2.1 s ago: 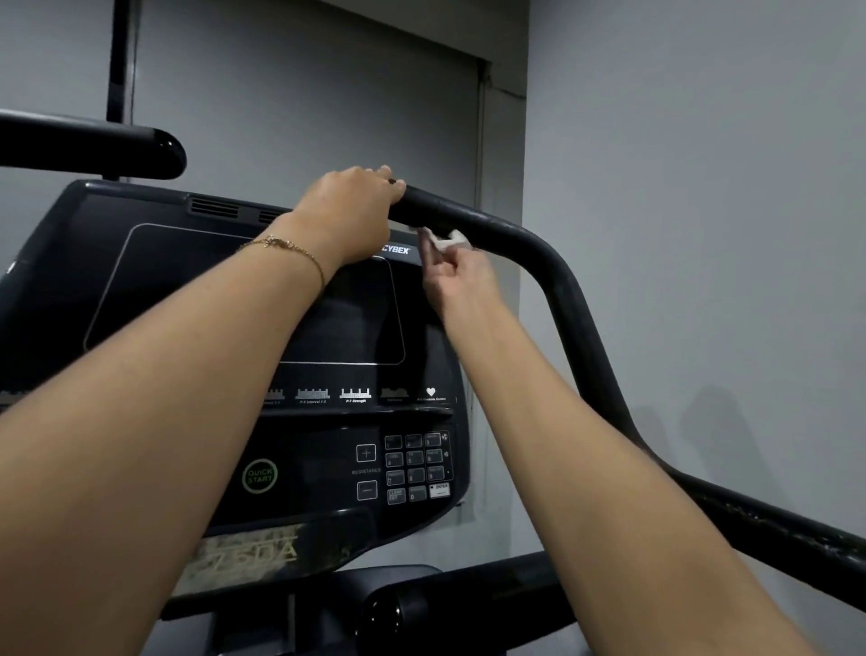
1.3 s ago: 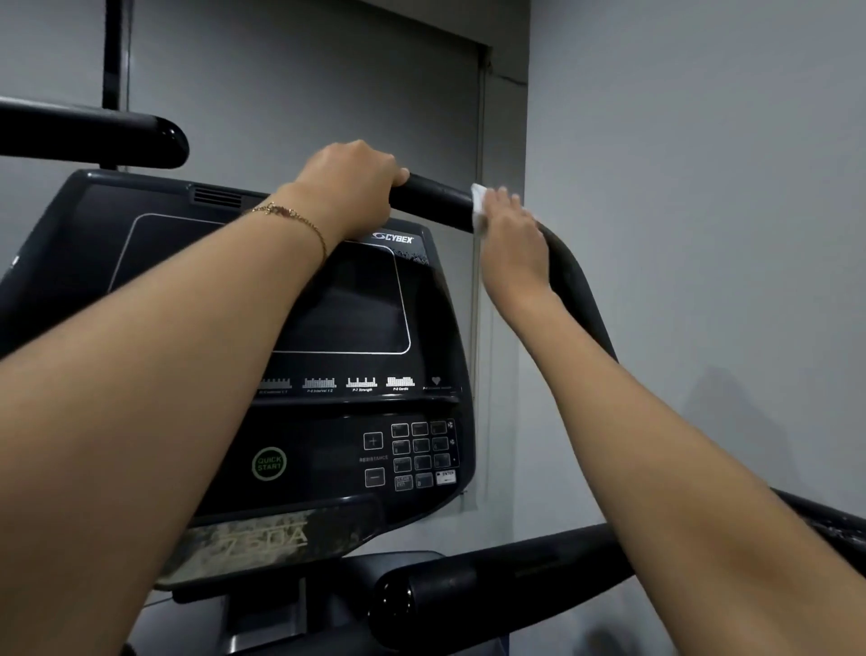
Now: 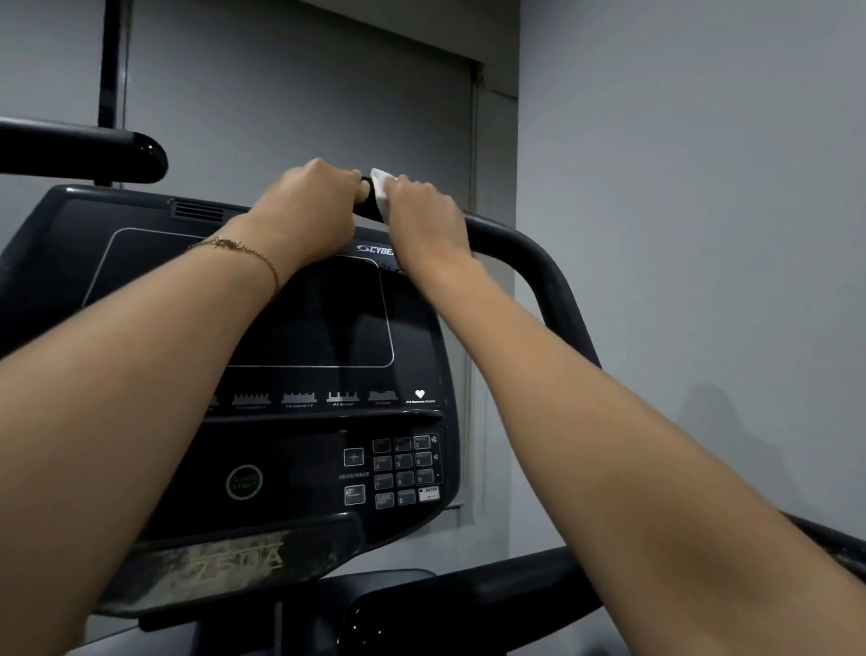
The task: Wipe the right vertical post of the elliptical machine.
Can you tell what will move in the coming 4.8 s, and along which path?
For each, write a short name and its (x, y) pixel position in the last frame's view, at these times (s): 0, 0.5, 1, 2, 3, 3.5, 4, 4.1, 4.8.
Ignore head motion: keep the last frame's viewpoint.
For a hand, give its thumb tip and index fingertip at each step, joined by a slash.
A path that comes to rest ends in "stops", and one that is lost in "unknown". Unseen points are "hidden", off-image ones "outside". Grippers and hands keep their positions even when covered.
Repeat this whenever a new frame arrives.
white wet wipe: (383, 189) (488, 231) (508, 237) (642, 446) (738, 505) (785, 529) outside outside outside
left hand: (322, 199)/(353, 183) (331, 202)/(346, 184) (406, 244)/(431, 190) (601, 532)/(579, 522) (586, 537)/(581, 532) (585, 539)/(583, 538) (766, 614)/(810, 506) (775, 608)/(815, 509) (751, 585)/(791, 508)
right hand: (406, 195)/(390, 176) (500, 260)/(481, 212) (527, 254)/(514, 216) (646, 439)/(650, 446) (771, 507)/(738, 517) (824, 545)/(774, 539) outside outside outside

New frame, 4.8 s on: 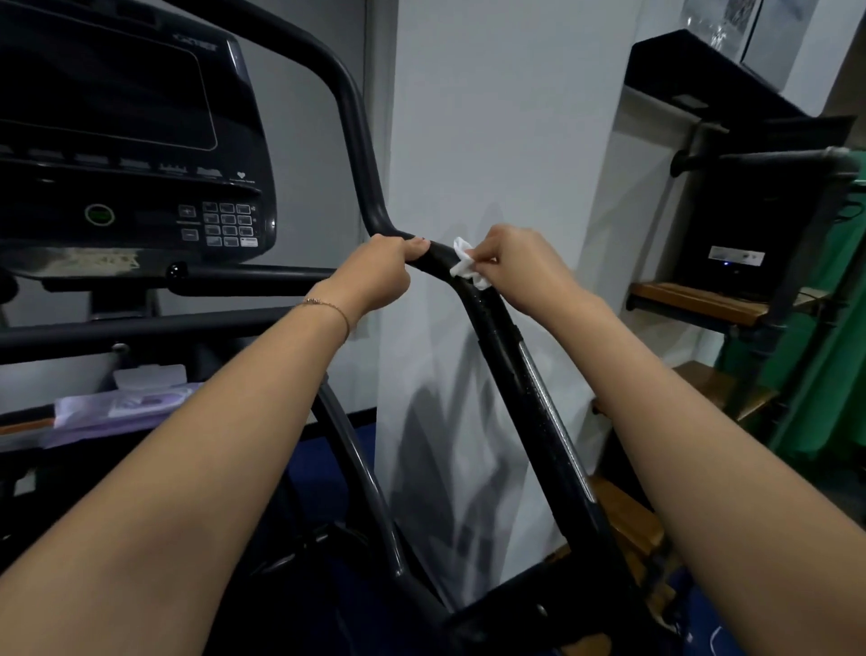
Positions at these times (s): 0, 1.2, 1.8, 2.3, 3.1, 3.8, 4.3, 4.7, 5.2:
white wet wipe: (468, 264) (467, 257) (458, 298) (451, 286) (436, 287) (407, 268) (466, 270) (466, 275) (426, 235)
left hand: (385, 260)/(425, 233) (457, 236)/(468, 264) (465, 307)/(473, 300) (455, 292)/(466, 297) (435, 273)/(441, 276) (412, 264)/(419, 265) (462, 287)/(469, 280) (459, 294)/(465, 285) (419, 245)/(424, 238)
right hand: (460, 244)/(455, 271) (483, 253)/(470, 248) (499, 338)/(501, 311) stops

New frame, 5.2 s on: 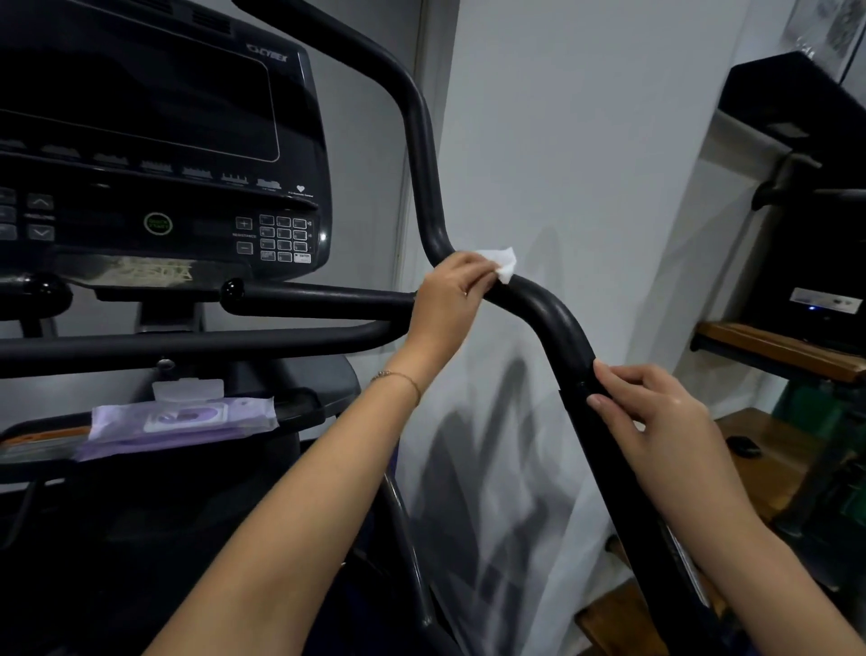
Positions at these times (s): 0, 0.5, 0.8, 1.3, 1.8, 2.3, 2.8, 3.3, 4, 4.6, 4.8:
white wet wipe: (498, 264) (576, 301) (622, 321) (599, 352) (593, 339) (612, 395) (619, 403) (645, 448) (575, 435) (590, 431) (581, 446)
left hand: (490, 274)/(495, 267) (569, 305)/(570, 306) (645, 306)/(639, 299) (572, 308)/(536, 302) (543, 309)/(550, 294) (527, 304)/(548, 284) (553, 310)/(542, 301) (577, 325)/(540, 303) (516, 307)/(539, 286) (511, 303)/(544, 284) (510, 302)/(536, 291)
right hand: (592, 395)/(588, 361) (603, 380)/(599, 354) (637, 327)/(629, 299) (614, 382)/(593, 372) (597, 363)/(582, 361) (628, 439)/(591, 420) (608, 402)/(605, 407) (648, 474)/(630, 460) (654, 469)/(651, 484) (637, 459)/(639, 486) (625, 442)/(643, 473)

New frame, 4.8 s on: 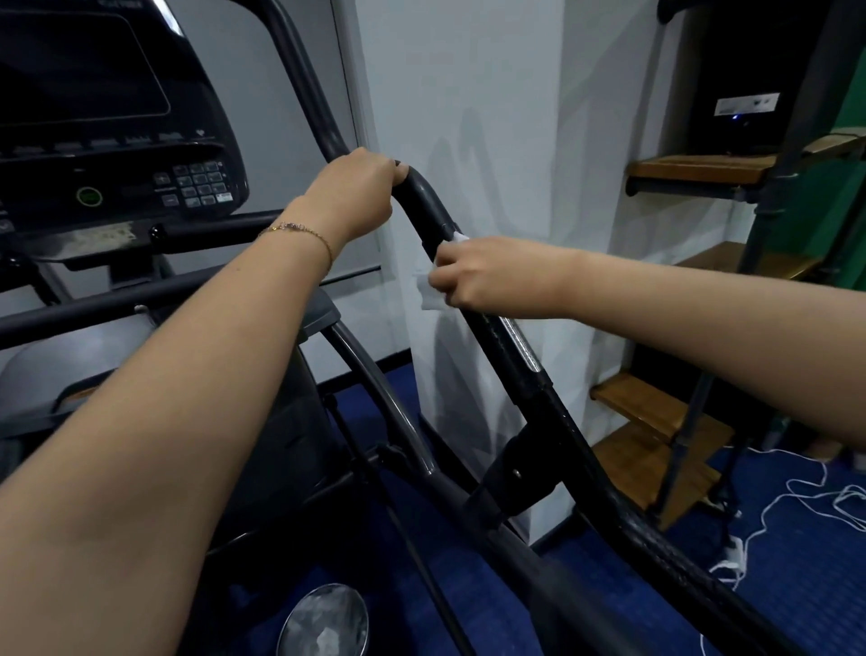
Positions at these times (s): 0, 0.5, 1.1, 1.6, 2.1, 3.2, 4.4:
white wet wipe: (436, 281) (479, 342) (486, 364) (479, 331) (509, 308) (476, 266) (558, 412)
left hand: (364, 181)/(397, 166) (398, 262)/(447, 228) (396, 264)/(447, 228) (406, 267)/(445, 226) (450, 263)/(446, 226) (413, 271)/(429, 232) (489, 300)/(438, 266)
right hand: (471, 271)/(486, 291) (503, 371)/(504, 368) (529, 383)/(517, 387) (509, 357)/(495, 354) (508, 326)/(500, 317) (477, 267)/(466, 262) (546, 397)/(566, 401)

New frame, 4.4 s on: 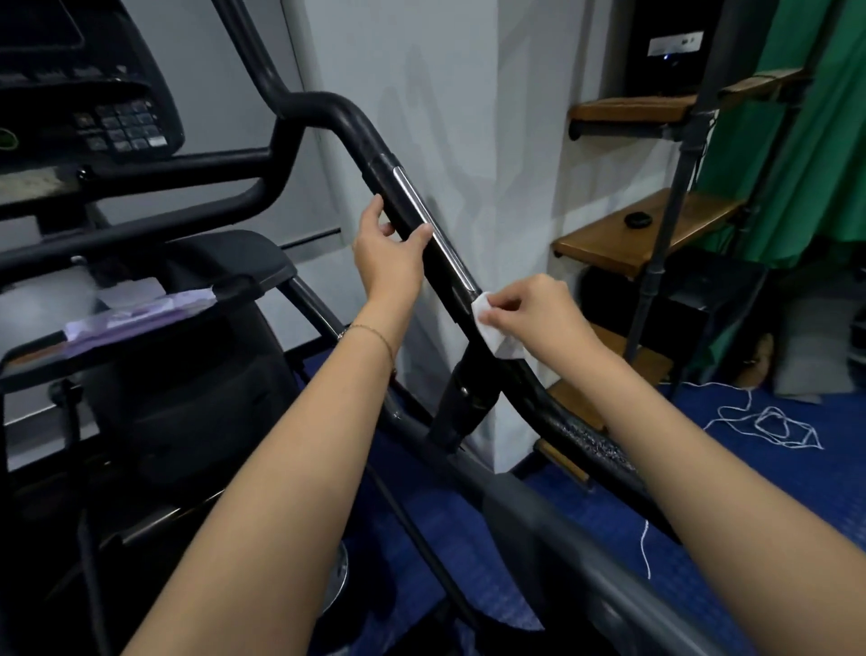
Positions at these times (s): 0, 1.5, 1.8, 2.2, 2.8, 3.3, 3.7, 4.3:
white wet wipe: (494, 326) (515, 349) (432, 351) (486, 344) (479, 350) (540, 324) (508, 364) (502, 363)
left hand: (427, 225)/(379, 196) (493, 343)/(504, 346) (427, 359)/(429, 354) (488, 348)/(487, 345) (477, 349)/(480, 348) (525, 322)/(538, 323) (447, 292)/(425, 299) (461, 276)/(443, 283)
right hand: (482, 312)/(501, 317) (510, 325)/(503, 315) (524, 314)/(512, 302) (519, 356)/(498, 346) (524, 351)/(501, 334) (531, 318)/(530, 302) (516, 363)/(503, 356) (522, 379)/(502, 377)

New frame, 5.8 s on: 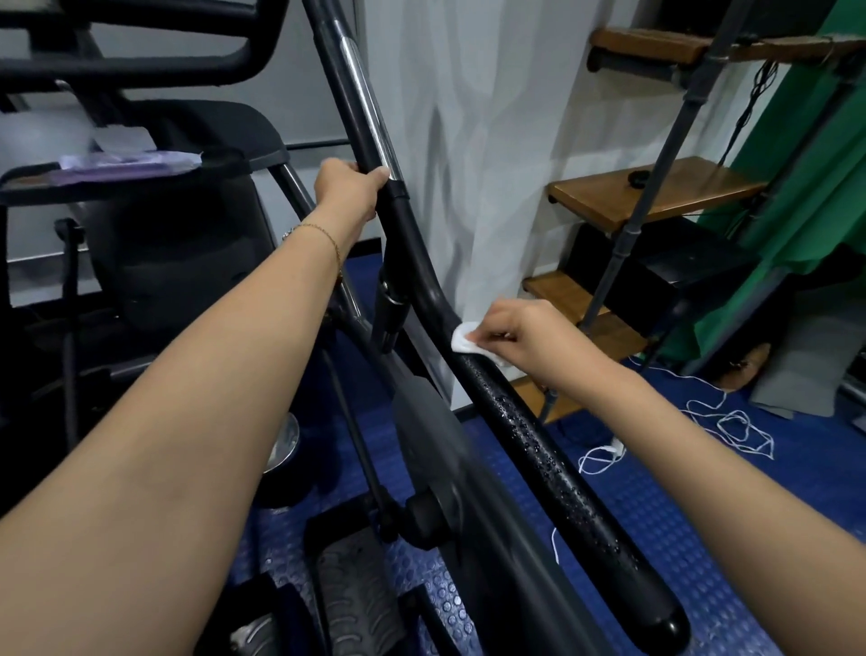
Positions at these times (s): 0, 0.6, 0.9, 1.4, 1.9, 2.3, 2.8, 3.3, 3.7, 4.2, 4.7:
white wet wipe: (471, 341) (461, 235) (427, 239) (451, 243) (404, 302) (404, 310) (416, 292) (426, 346) (439, 319) (438, 332) (451, 343)
left hand: (383, 169)/(375, 174) (385, 168)/(375, 174) (388, 170)/(381, 174) (380, 168)/(346, 167) (389, 295)/(398, 285) (400, 309)/(411, 317) (423, 312)/(430, 297) (432, 367)/(447, 344) (429, 295)/(427, 292) (384, 307)/(428, 267) (390, 307)/(431, 263)
right hand: (477, 336)/(466, 332) (463, 228)/(461, 220) (436, 242)/(424, 235) (461, 240)/(453, 231) (402, 288)/(393, 278) (454, 331)/(446, 321) (464, 328)/(447, 320) (478, 318)/(454, 317) (430, 305)/(429, 287) (433, 331)/(428, 325) (455, 352)/(444, 344)

